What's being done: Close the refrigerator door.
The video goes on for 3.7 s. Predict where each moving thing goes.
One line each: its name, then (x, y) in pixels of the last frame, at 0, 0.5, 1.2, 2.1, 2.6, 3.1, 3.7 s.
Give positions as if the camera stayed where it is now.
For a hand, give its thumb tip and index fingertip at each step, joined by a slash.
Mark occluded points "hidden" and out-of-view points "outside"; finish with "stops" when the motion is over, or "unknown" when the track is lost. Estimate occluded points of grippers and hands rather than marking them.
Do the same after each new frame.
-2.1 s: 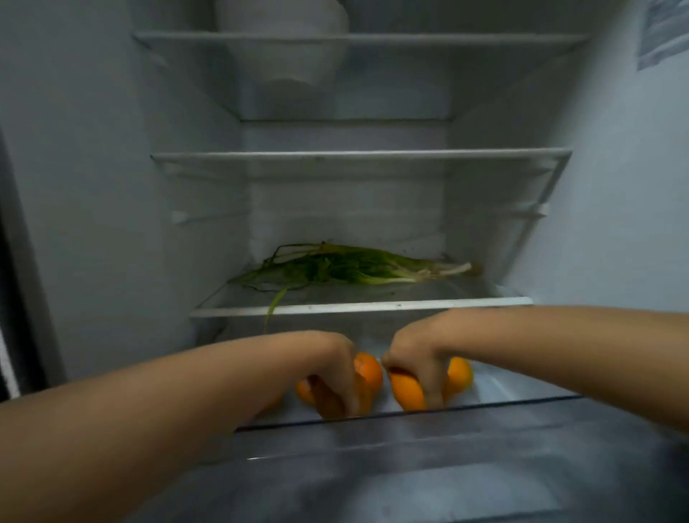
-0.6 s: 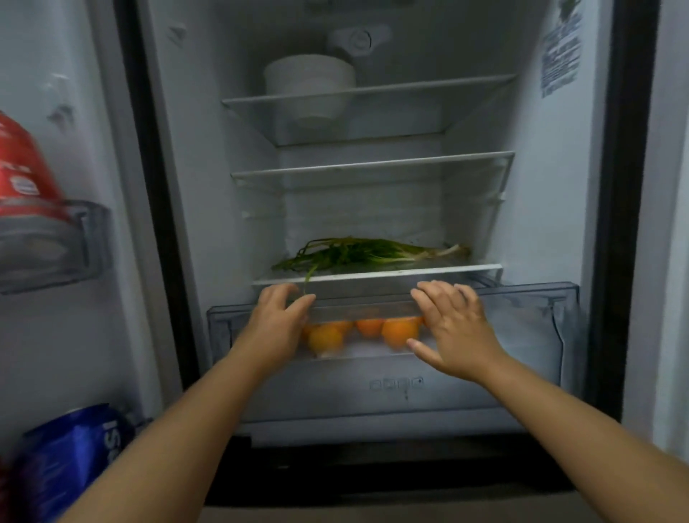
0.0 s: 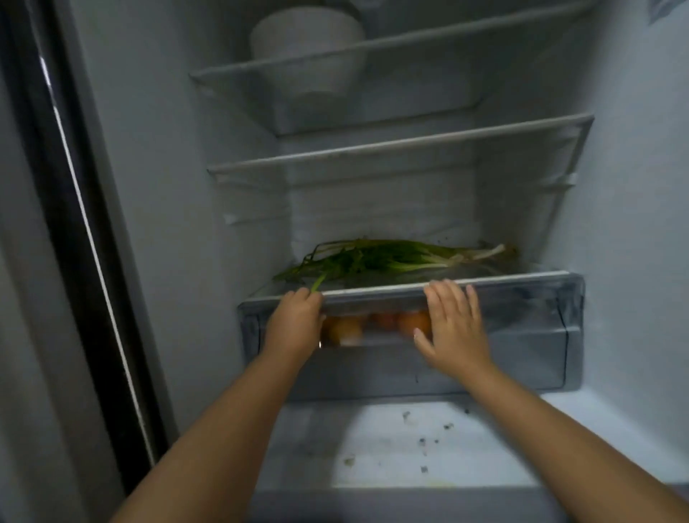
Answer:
clear plastic refrigerator drawer: (411, 340) (411, 315) (411, 315) (411, 315) (411, 315) (411, 315) hidden
refrigerator door with creased paper sheet: (32, 377) (32, 377) (32, 377) (32, 377) (32, 377) (32, 377) (245, 268)
refrigerator door with smooth paper sheet: outside outside outside outside outside (641, 235) (636, 224)
left hand: (318, 308)/(313, 298) (231, 325)/(220, 313) unknown
right hand: (418, 330)/(429, 293) (370, 337)/(369, 298) unknown

